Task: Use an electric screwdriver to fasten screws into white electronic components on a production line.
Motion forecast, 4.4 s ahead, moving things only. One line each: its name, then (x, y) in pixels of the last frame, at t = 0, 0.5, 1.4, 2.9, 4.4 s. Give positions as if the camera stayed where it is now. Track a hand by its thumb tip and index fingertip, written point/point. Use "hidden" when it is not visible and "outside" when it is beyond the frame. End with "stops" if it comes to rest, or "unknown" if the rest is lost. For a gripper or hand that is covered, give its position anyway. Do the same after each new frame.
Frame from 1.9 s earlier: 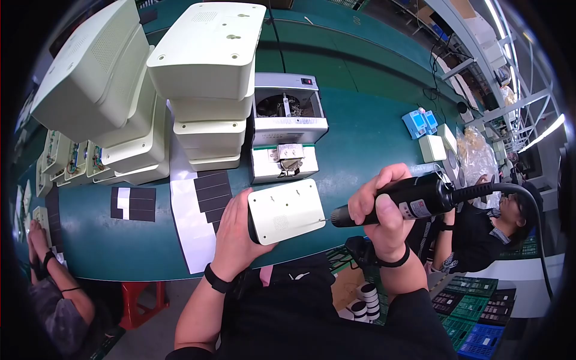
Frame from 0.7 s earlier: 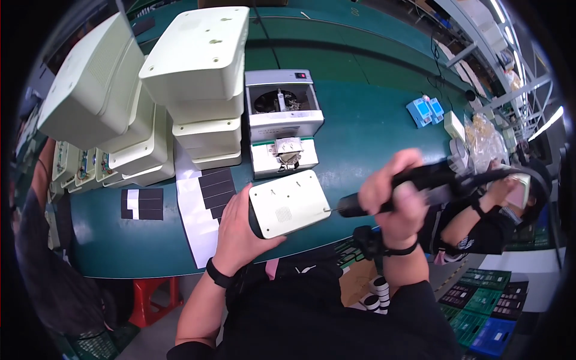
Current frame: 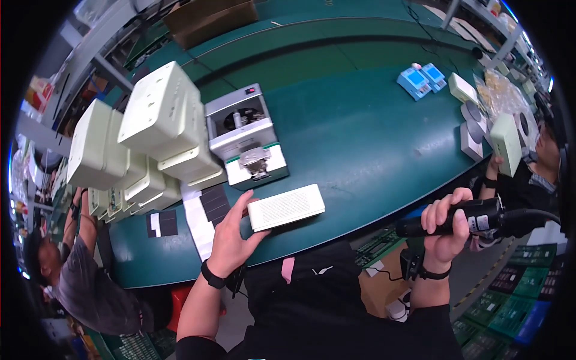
black electric screwdriver: (453, 220) (438, 233) (395, 217) (249, 113) (277, 155)
white plastic speaker housing: (286, 207) (369, 128) (359, 122) stops
white plastic speaker housing: (160, 110) (160, 110) (151, 119) (267, 219) (269, 218)
left hand: (268, 233)/(251, 193) (359, 151)/(345, 122) (176, 155)/(124, 138) (256, 247)/(243, 200) (263, 243)/(232, 200)
right hand: (459, 212)/(453, 199) (439, 225)/(441, 213) (383, 208)/(387, 194) (223, 119)/(231, 109) (256, 163)/(263, 146)

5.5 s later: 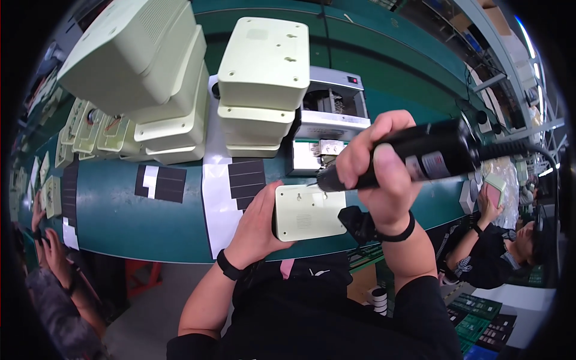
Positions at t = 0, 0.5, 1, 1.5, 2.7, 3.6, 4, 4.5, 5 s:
black electric screwdriver: (405, 157) (321, 175) (323, 161) (406, 129) (427, 158) (365, 246) (367, 248) (420, 145) (440, 218)
white plastic speaker housing: (310, 211) (297, 219) (296, 218) (311, 210) (322, 213) (332, 206) (334, 204) (321, 201) (319, 200)
left hand: (295, 235)/(281, 183) (296, 237)/(285, 186) (294, 238)/(284, 188) (295, 234)/(282, 183) (306, 237)/(295, 186) (320, 230)/(310, 182) (321, 231)/(310, 183) (306, 227)/(292, 177) (304, 225)/(291, 176)
right hand: (371, 143)/(375, 126) (277, 179)/(292, 158) (280, 171)/(293, 146) (380, 122)/(384, 111) (398, 139)/(402, 125) (327, 250)/(345, 224) (318, 250)/(336, 227) (402, 126)/(405, 115) (428, 213)/(429, 192)

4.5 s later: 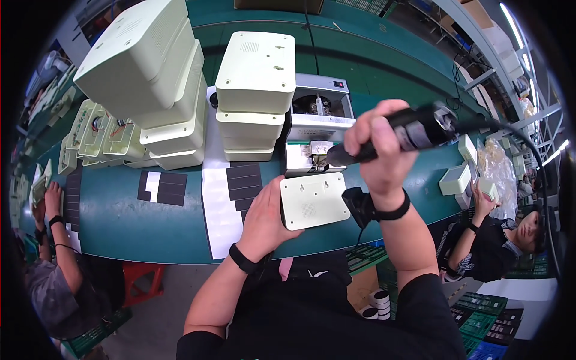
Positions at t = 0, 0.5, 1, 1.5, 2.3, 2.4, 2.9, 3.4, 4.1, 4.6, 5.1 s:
black electric screwdriver: (398, 134) (425, 201) (397, 200) (445, 193) (457, 238) (458, 242) (439, 218) (427, 223) (405, 231) (438, 178) (382, 118)
white plastic speaker housing: (314, 201) (313, 199) (312, 201) (314, 211) (388, 191) (395, 173) (390, 149) stops
white plastic speaker housing: (256, 70) (256, 70) (256, 70) (256, 70) (256, 70) (256, 70) (253, 61) (296, 146) (274, 212) (319, 211) (302, 213)
left hand: (301, 226)/(286, 178) (300, 224)/(285, 177) (301, 224)/(285, 177) (304, 235)/(283, 192) (369, 205)/(377, 172) (379, 187)/(384, 156) (288, 99)/(231, 48) (298, 202)/(272, 140) (290, 255)/(266, 226) (316, 244)/(344, 206) (285, 242)/(281, 186)
right hand: (379, 118)/(382, 109) (411, 197)/(412, 178) (375, 196)/(382, 184) (466, 181)/(450, 168) (470, 230)/(464, 221) (466, 234)/(463, 225) (442, 205)/(442, 199) (443, 193)/(442, 196) (394, 223)/(400, 214) (424, 159)/(427, 148) (353, 110)/(355, 103)

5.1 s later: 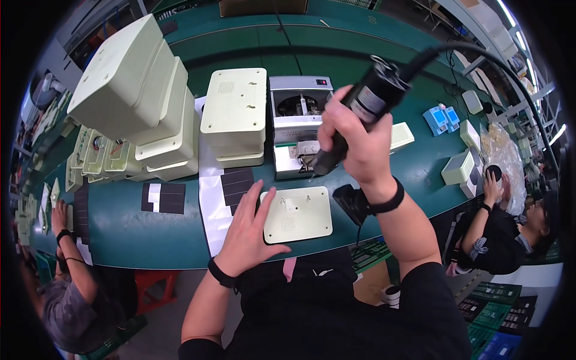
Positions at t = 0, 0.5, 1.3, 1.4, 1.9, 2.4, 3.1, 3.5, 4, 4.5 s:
black electric screwdriver: (362, 112) (386, 161) (408, 217) (410, 218) (417, 225) (404, 208) (372, 172) (368, 167) (371, 122) (336, 168)
white plastic speaker housing: (296, 214) (297, 214) (294, 212) (294, 212) (294, 212) (294, 212) (297, 216) (298, 215) (317, 209) (312, 210)
left hand: (283, 244)/(273, 189) (288, 242)/(264, 185) (309, 232)/(306, 221) (310, 233)/(308, 223) (315, 240)/(316, 229) (308, 245)/(293, 202) (289, 243)/(263, 191) (289, 241)/(264, 191) (308, 234)/(286, 185) (311, 234)/(288, 186)
right hand: (330, 108)/(332, 101) (356, 157)/(360, 143) (440, 236)/(419, 185) (440, 237)/(420, 187) (452, 252)/(434, 199) (392, 221)/(395, 179) (344, 170)/(352, 156) (346, 167)/(353, 153) (346, 110)/(348, 100) (295, 174)/(310, 154)

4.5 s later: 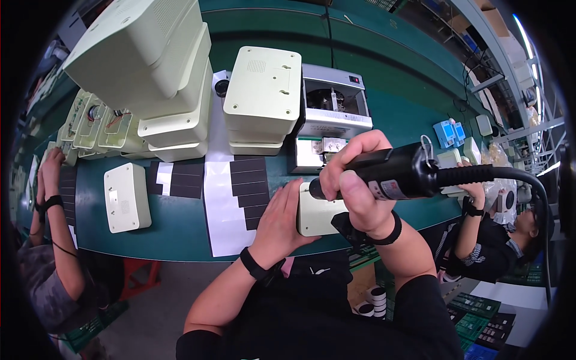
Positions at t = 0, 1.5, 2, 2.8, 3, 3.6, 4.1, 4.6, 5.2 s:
black electric screwdriver: (378, 175) (427, 182) (391, 191) (420, 137) (419, 190) (307, 220) (311, 232) (427, 150) (446, 230)
left hand: (319, 233)/(303, 182) (316, 234)/(302, 180) (316, 234)/(302, 180) (317, 233)/(303, 182) (316, 233)/(300, 182) (290, 215)/(287, 204) (302, 218)/(299, 200) (314, 231)/(300, 182) (314, 231)/(301, 181)
right hand: (336, 175)/(348, 155) (407, 175)/(406, 157) (359, 188)/(371, 175) (400, 125)/(403, 115) (395, 182)/(394, 165) (286, 234)/(298, 203) (286, 245)/(295, 222) (405, 130)/(407, 119) (442, 227)/(442, 206)

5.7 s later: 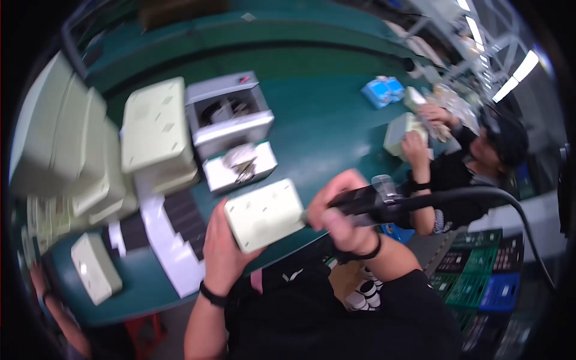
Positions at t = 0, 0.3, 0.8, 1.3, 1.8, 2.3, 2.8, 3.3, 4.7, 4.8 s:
black electric screwdriver: (358, 204) (339, 207) (375, 188) (354, 231) (337, 249) (364, 225) (346, 229) (358, 214) (315, 138) (329, 149)
white plastic speaker housing: (265, 214) (255, 217) (254, 210) (281, 197) (317, 110) (325, 112) stops
white plastic speaker housing: (45, 130) (45, 130) (45, 130) (45, 130) (45, 130) (45, 130) (43, 131) (170, 219) (258, 228) (258, 228)
left hand: (263, 241)/(229, 199) (257, 247)/(224, 206) (259, 246)/(222, 202) (287, 226)/(289, 193) (319, 124)/(328, 100) (229, 198)/(204, 172) unknown
right hand: (321, 215)/(330, 195) (303, 217)/(314, 200) (343, 194)/(349, 178) (341, 249)/(334, 248) (329, 268)/(327, 268) (353, 229)/(348, 224) (332, 238)/(326, 228) (343, 217)/(340, 207) (283, 131)/(281, 118) (301, 146)/(297, 129)

